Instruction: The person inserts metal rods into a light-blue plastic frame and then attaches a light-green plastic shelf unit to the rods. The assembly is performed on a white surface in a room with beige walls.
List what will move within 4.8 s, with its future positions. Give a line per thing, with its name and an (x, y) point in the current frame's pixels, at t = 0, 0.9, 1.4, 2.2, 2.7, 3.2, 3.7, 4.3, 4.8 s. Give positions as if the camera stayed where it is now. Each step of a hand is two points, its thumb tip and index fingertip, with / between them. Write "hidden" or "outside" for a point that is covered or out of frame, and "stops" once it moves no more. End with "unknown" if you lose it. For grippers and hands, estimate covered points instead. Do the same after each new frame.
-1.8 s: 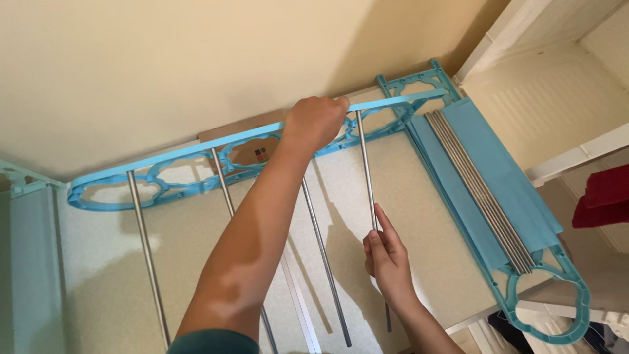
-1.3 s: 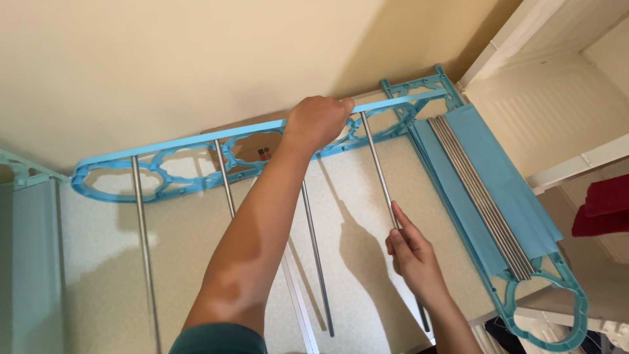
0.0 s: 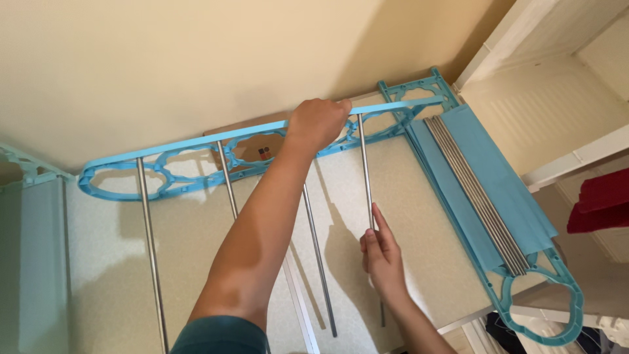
silver metal rod: (371, 218) (386, 219) (376, 220) (375, 220) (396, 217) (397, 218) (374, 221) (373, 222) (395, 220)
right hand: (368, 233)/(374, 207) (385, 235)/(387, 209) (374, 234)/(379, 208) (373, 238)/(380, 211) (396, 234)/(395, 207) (402, 240)/(399, 215) (370, 237)/(377, 211) (371, 238)/(379, 213) (396, 238)/(396, 211)

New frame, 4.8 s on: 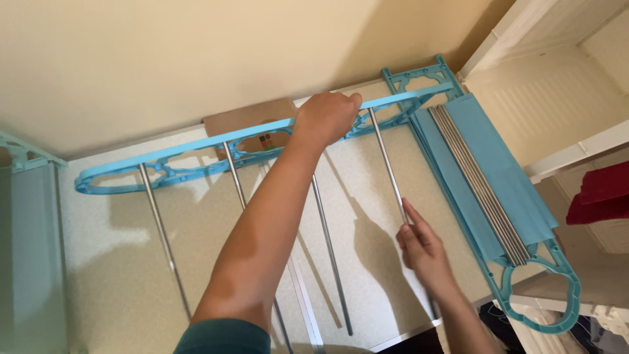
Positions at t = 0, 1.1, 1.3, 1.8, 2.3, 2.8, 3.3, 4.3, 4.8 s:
silver metal rod: (403, 212) (401, 210) (391, 211) (401, 209) (383, 215) (387, 212) (400, 216) (437, 213) (466, 190)
right hand: (404, 231)/(404, 204) (401, 227)/(400, 200) (393, 232)/(395, 208) (402, 225)/(400, 199) (382, 232)/(386, 207) (387, 230)/(388, 206) (399, 232)/(399, 209) (440, 233)/(441, 205) (468, 204)/(468, 186)

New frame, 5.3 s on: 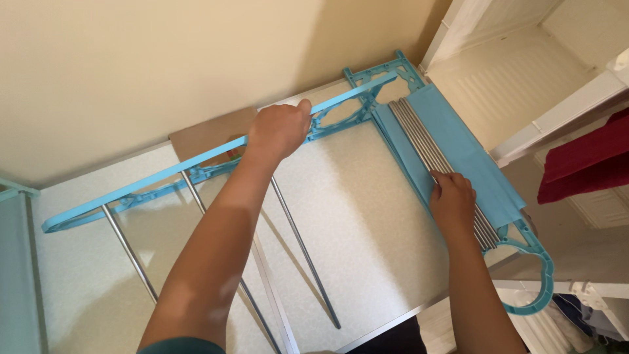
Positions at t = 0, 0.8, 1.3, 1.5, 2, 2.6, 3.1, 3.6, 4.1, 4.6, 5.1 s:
light-blue plastic side frame: (229, 153) (235, 154) (234, 151) (233, 151) (229, 148) (231, 132) stops
silver metal rod: (296, 231) (299, 236) (304, 232) (305, 233) (307, 237) (301, 213) (288, 216) (285, 214) (297, 210) (283, 213) (287, 214)
left hand: (304, 119)/(296, 119) (304, 123)/(298, 122) (321, 124)/(311, 98) (322, 114)/(310, 78) (226, 152)/(216, 129) (236, 120)/(214, 118) (234, 116)/(217, 126) (231, 117)/(215, 129) (229, 118)/(217, 133) (232, 117)/(215, 126) (235, 109)/(217, 131)
right hand: (437, 187)/(433, 173) (315, 237)/(308, 216) (303, 236)/(298, 217) (302, 235)/(297, 214) (300, 227)/(294, 204) (290, 200)/(285, 176) (283, 206)/(282, 183) (280, 207)/(281, 185) (292, 206)/(289, 183) (281, 212)/(283, 188) (284, 209)/(283, 187)

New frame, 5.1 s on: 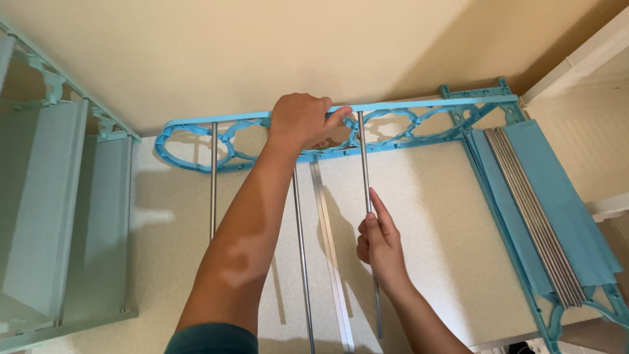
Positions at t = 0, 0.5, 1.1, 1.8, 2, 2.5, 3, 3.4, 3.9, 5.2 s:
light-blue plastic side frame: (338, 129) (337, 128) (337, 126) (334, 127) (336, 128) (336, 127) (332, 128) (334, 129) (328, 128) (315, 129)
silver metal rod: (370, 222) (374, 222) (363, 222) (368, 219) (359, 218) (368, 220) (387, 215) (363, 217) (386, 218) (376, 229)
left hand: (349, 107)/(321, 125) (350, 113)/(317, 123) (338, 111)/(319, 121) (340, 110)/(318, 119) (338, 111)/(317, 121) (341, 112)/(319, 119) (338, 113)/(315, 122) (337, 112)/(316, 119) (342, 107)/(316, 117) (370, 104)/(350, 109)
right hand: (370, 217)/(369, 194) (372, 215)/(371, 192) (363, 214)/(365, 191) (367, 213)/(369, 190) (357, 216)/(362, 192) (368, 214)/(370, 192) (386, 210)/(380, 187) (362, 214)/(365, 190) (381, 209)/(376, 185) (367, 214)/(366, 185)

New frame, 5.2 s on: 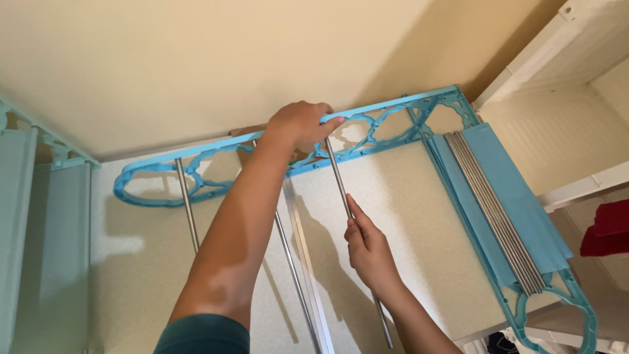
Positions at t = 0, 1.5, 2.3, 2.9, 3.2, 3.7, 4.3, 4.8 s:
light-blue plastic side frame: (293, 145) (298, 145) (301, 145) stops
silver metal rod: (358, 238) (369, 234) (348, 235) (366, 232) (341, 231) (359, 234) (344, 231) (360, 231)
left hand: (344, 119)/(325, 124) (345, 116)/(323, 133) (348, 117)/(323, 133) (347, 120)/(325, 132) (348, 120)/(321, 134) stops
right hand: (348, 224)/(345, 196) (362, 226)/(357, 200) (343, 228)/(345, 204) (361, 229)/(357, 205) (337, 231)/(340, 206) (353, 231)/(353, 205) (343, 230)/(344, 207) (358, 229)/(355, 207)

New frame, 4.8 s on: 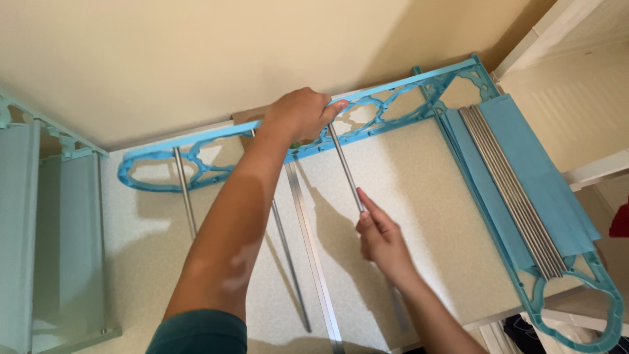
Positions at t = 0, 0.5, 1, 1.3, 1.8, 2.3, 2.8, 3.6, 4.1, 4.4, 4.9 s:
silver metal rod: (366, 219) (373, 214) (350, 221) (363, 218) (369, 213) (355, 219) (356, 229) (351, 223) (359, 222) (369, 219) (348, 224)
right hand: (363, 217)/(359, 194) (370, 213)/(363, 191) (346, 221)/(347, 196) (361, 217)/(358, 193) (366, 213)/(359, 191) (352, 220)/(351, 195) (352, 223)/(349, 199) (351, 222)/(350, 198) (356, 221)/(355, 198) (367, 219)/(363, 196) (346, 226)/(346, 200)

